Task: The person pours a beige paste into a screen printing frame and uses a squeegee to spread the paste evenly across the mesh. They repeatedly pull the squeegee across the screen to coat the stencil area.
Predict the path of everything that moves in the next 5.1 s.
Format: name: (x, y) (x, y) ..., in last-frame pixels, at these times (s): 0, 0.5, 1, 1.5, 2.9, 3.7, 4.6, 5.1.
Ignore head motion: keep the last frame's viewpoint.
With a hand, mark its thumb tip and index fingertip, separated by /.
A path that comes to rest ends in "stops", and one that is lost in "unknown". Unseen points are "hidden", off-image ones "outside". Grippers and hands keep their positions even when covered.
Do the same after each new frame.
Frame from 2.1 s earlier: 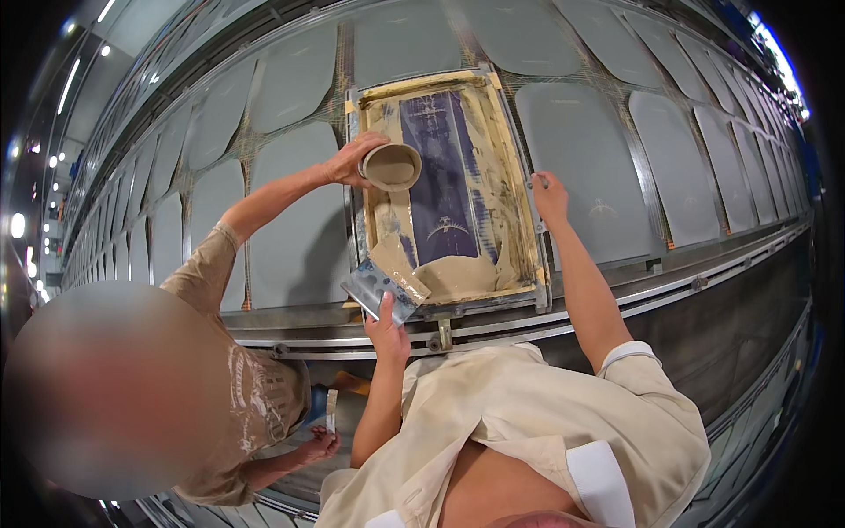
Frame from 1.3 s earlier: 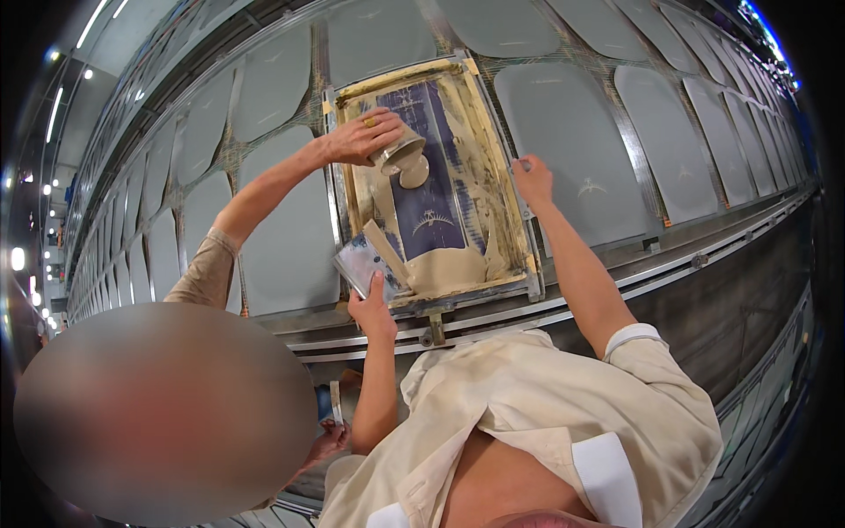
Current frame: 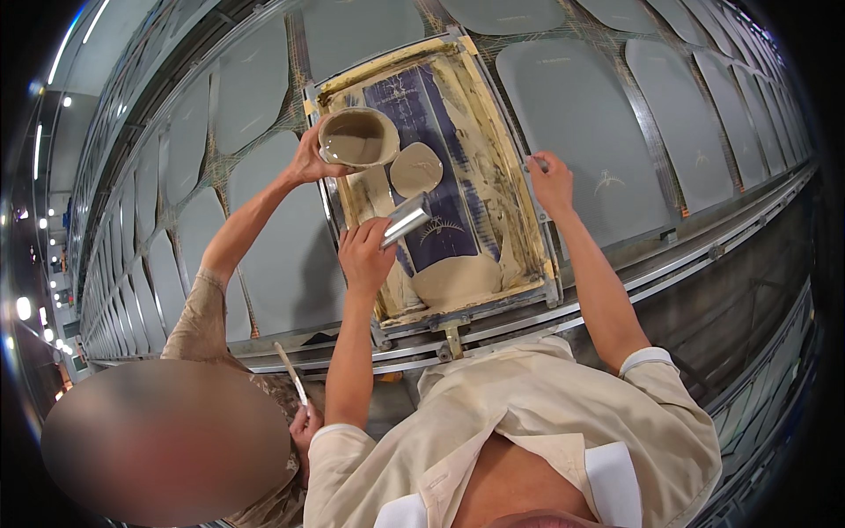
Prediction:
metal-handled squeegee: (400, 220) (385, 220) (424, 251) (429, 251) (392, 98) (404, 146) (429, 282) (408, 297)
screen printing frame: (426, 182) (426, 182) (426, 182) (426, 182) (426, 182) (426, 182) (428, 177) (393, 184)
left hand: (389, 239)/(387, 222) (395, 242)/(384, 235) (402, 266)/(411, 244) (403, 269)/(409, 246) (378, 116)/(387, 98) (389, 158)/(396, 144) (421, 286)/(426, 269) (388, 305)/(387, 289)
right hand: (530, 159)/(534, 159) (535, 158)/(538, 159) (525, 159)/(529, 158) (526, 158)/(528, 157) (533, 167)/(536, 168) (532, 160)/(535, 163) (530, 146)/(533, 143) (494, 164)/(496, 161)

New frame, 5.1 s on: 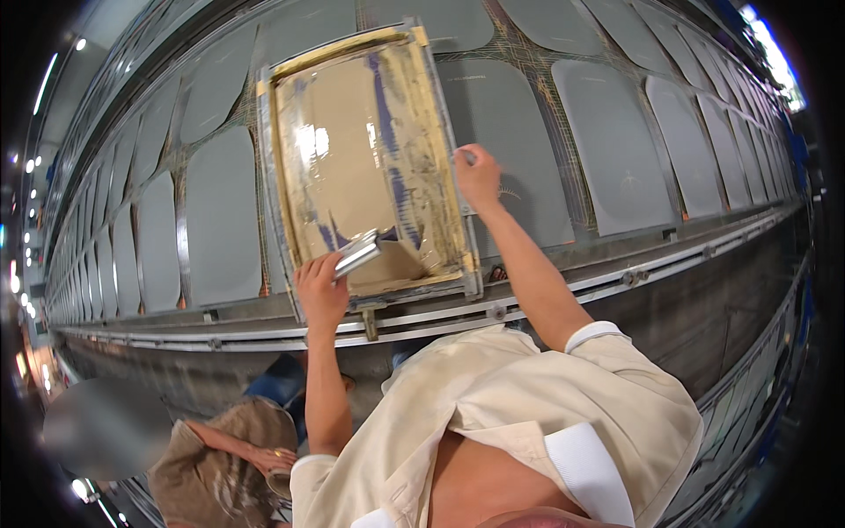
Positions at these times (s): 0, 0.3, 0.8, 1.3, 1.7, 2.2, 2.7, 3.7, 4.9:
metal-handled squeegee: (353, 255) (342, 258) (338, 250) (347, 242) (437, 169) (485, 201) (514, 204) (488, 219) (488, 219)
round cup of beige paste: (263, 451) (263, 451) (263, 451) (263, 451) (263, 451) (263, 451) (263, 451) (278, 403) (332, 361)
white-handled spatula: (276, 456) (276, 456) (276, 456) (276, 456) (276, 456) (276, 456) (276, 456) (291, 423) (342, 298)
screen printing frame: (360, 165) (368, 169) (370, 179) (382, 179) stops
left hand: (339, 274)/(338, 256) (332, 276)/(331, 259) (330, 266)/(326, 253) (329, 261)/(328, 248) (381, 275)/(363, 264) (375, 412)/(373, 408) (364, 407)/(350, 415) (304, 382)/(268, 399) (384, 331)/(312, 337)
right hand: (456, 151)/(459, 150) (457, 155)/(460, 156) (460, 158)/(461, 157) (389, 235)/(377, 204) (453, 174)/(459, 163) (489, 204)/(501, 207) (526, 209)/(549, 201) (309, 465)/(303, 462) (349, 301)/(341, 275)

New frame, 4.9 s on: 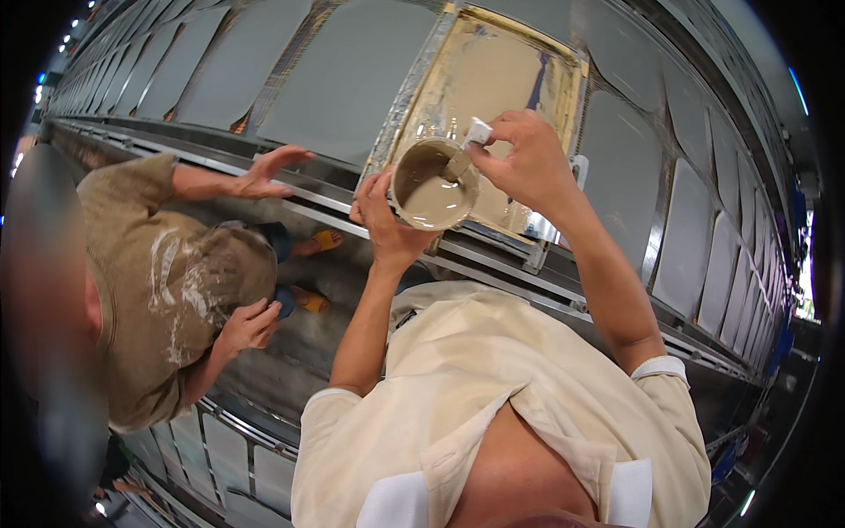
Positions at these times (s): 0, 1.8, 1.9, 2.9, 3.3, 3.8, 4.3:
round cup of beige paste: (433, 185) (425, 139) (430, 141) (410, 134) (425, 140) (443, 135) (431, 140)
white-handled spatula: (466, 149) (485, 164) (486, 163) (465, 169) (483, 190) (467, 165) (487, 164)
left hand: (445, 212)/(397, 171) (409, 169)/(413, 121) (416, 171)/(420, 123) (405, 166)/(391, 117) (411, 166)/(412, 121) (438, 171)/(428, 120) (414, 168)/(416, 119)
right hand: (474, 153)/(477, 134) (514, 178)/(516, 172) (510, 178)/(513, 170) (494, 167)/(493, 163) (510, 202)/(509, 198) (487, 204)/(482, 190) (516, 168)/(515, 163)

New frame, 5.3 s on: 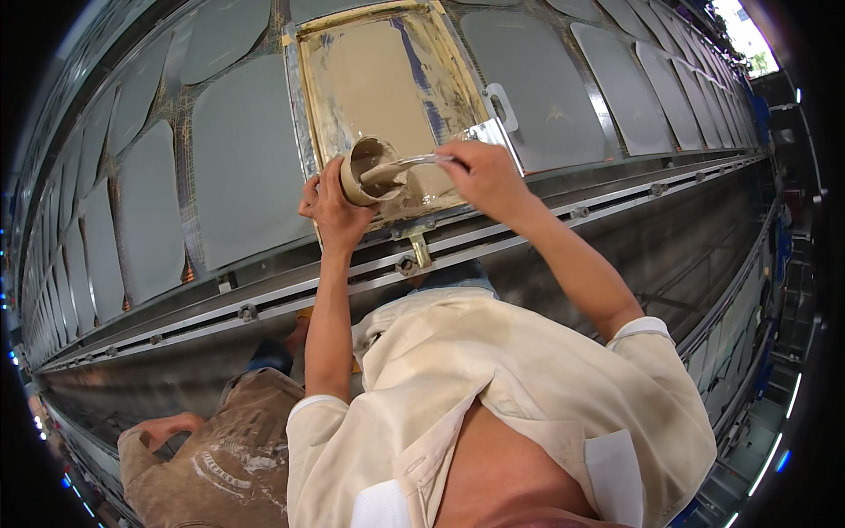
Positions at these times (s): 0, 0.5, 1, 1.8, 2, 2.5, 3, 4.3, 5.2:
round cup of beige paste: (371, 172) (358, 175) (348, 188) (373, 169) (359, 164) (341, 181) (342, 179) (367, 169) (364, 144)
white-handled spatula: (407, 164) (441, 164) (441, 172) (405, 163) (406, 178) (407, 169) (435, 196) (454, 156) (446, 169)
left hand: (377, 199)/(342, 158) (365, 203)/(330, 163) (356, 215)/(318, 176) (380, 197)/(345, 157) (375, 192)/(332, 157) (349, 210)/(311, 168) (350, 206)/(311, 170) (375, 201)/(338, 158) (386, 173)/(341, 145)
right hand: (445, 167)/(441, 155) (487, 168)/(483, 159) (472, 163)/(470, 158) (444, 168)/(440, 161) (453, 195)/(443, 187) (431, 150)/(423, 142) (462, 185)/(462, 181) (488, 161)/(484, 153) (484, 153)/(472, 144)

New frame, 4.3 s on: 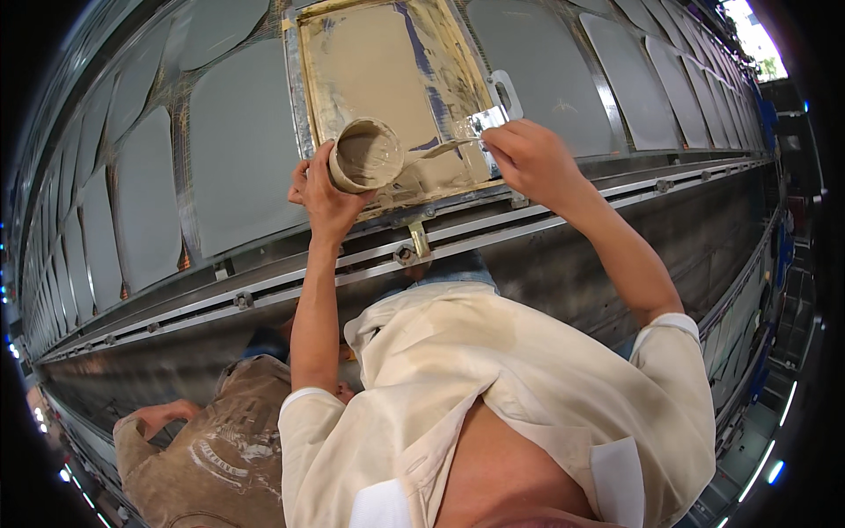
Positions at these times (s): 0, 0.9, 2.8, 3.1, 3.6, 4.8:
round cup of beige paste: (366, 156) (362, 130) (350, 142) (331, 147) (324, 155) (374, 124)
white-handled spatula: (456, 144) (447, 157) (420, 150) (469, 142) (439, 166) (418, 142)
left hand: (373, 189)/(335, 145) (385, 160)/(339, 131) (382, 172)/(337, 140) (363, 176)/(315, 143) (354, 187)/(304, 153) (393, 161)/(345, 120)
right hand: (491, 149)/(487, 141) (486, 142)/(475, 132) (480, 173)/(458, 161) (521, 159)/(520, 150) (473, 174)/(475, 169) (477, 174)/(459, 156)

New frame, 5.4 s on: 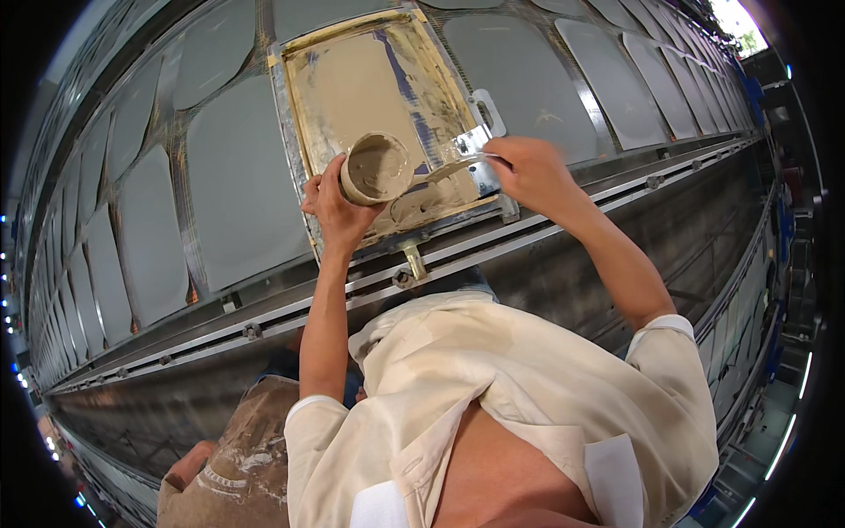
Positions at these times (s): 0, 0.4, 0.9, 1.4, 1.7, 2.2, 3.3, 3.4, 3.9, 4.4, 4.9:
metal-handled squeegee: (475, 156) (475, 156) (475, 156) (475, 156) (475, 156) (475, 156) (475, 156) (475, 156) (452, 175) (355, 194) (405, 189)
round cup of beige paste: (375, 169) (389, 158) (386, 156) (335, 203) (265, 362) (252, 376) (127, 347) (127, 347) (127, 347) hidden hidden
white-handled spatula: (452, 168) (437, 166) (424, 122) (375, 208) (288, 357) (241, 372) (106, 339) (106, 339) hidden hidden hidden
left hand: (386, 201)/(346, 157) (393, 187)/(359, 147) (411, 184)/(366, 150) (371, 222)/(329, 194) (285, 339)/(266, 330) (281, 403)/(275, 389) (430, 201)/(441, 180) (460, 170)/(493, 149) (435, 169)/(444, 161) (363, 217)/(349, 224) (387, 207)/(386, 195)
right hand: (491, 157)/(492, 155) (470, 175)/(467, 169) (490, 124)/(472, 117) (454, 205)/(402, 162) (452, 114)/(399, 163) (529, 202)/(539, 224) (526, 302)/(522, 286) (529, 301)/(526, 283) (556, 237)/(553, 241) (470, 93)/(478, 89) (470, 95)/(473, 97)

